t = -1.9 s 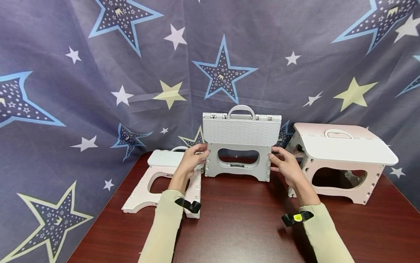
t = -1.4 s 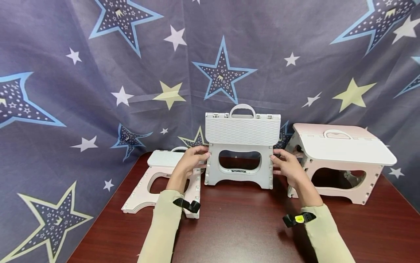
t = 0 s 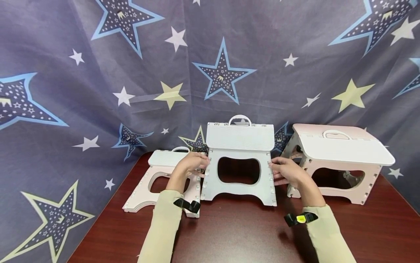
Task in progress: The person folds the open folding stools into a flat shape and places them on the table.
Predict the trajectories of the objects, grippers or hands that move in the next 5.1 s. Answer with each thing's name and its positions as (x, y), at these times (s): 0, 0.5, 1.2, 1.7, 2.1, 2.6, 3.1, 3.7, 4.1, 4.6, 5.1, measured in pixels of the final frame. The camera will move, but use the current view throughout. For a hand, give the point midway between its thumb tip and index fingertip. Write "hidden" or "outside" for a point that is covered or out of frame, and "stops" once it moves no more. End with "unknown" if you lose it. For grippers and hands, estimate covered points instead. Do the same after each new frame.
light blue folding stool: (240, 160) (239, 165) (239, 169) (239, 172) (239, 175) (239, 177) (239, 179) (238, 180) stops
left hand: (204, 161) (205, 166) (204, 170) (204, 172) (205, 174) (202, 174) stops
right hand: (262, 164) (262, 168) (261, 172) (262, 175) (262, 177) (261, 179) stops

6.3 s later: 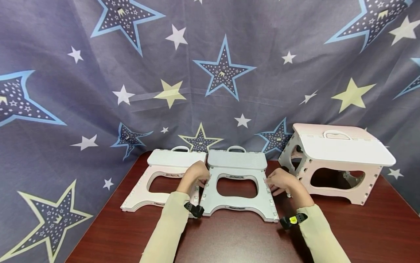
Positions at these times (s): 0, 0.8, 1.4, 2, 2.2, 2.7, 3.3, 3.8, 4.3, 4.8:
left hand: (202, 177) (201, 178) (201, 179) (200, 177) (201, 177) (200, 177) (209, 158) (227, 135) (263, 135) (286, 150)
right hand: (260, 181) (260, 182) (258, 182) (258, 183) (258, 183) (258, 183) (258, 166) (283, 136) (342, 120) (378, 135)

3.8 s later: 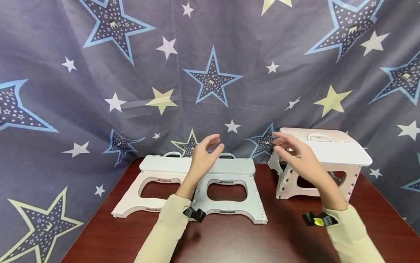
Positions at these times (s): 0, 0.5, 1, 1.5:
left hand: (216, 140) (250, 139) (272, 153) (280, 163)
right hand: (268, 140) (321, 124) (355, 137) (357, 156)

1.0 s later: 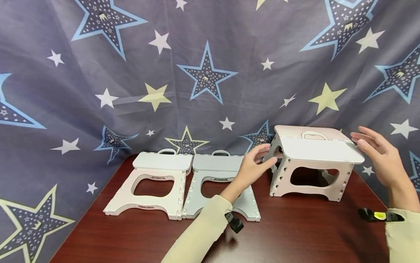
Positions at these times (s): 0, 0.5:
left hand: (266, 151) (274, 161)
right hand: (349, 136) (350, 154)

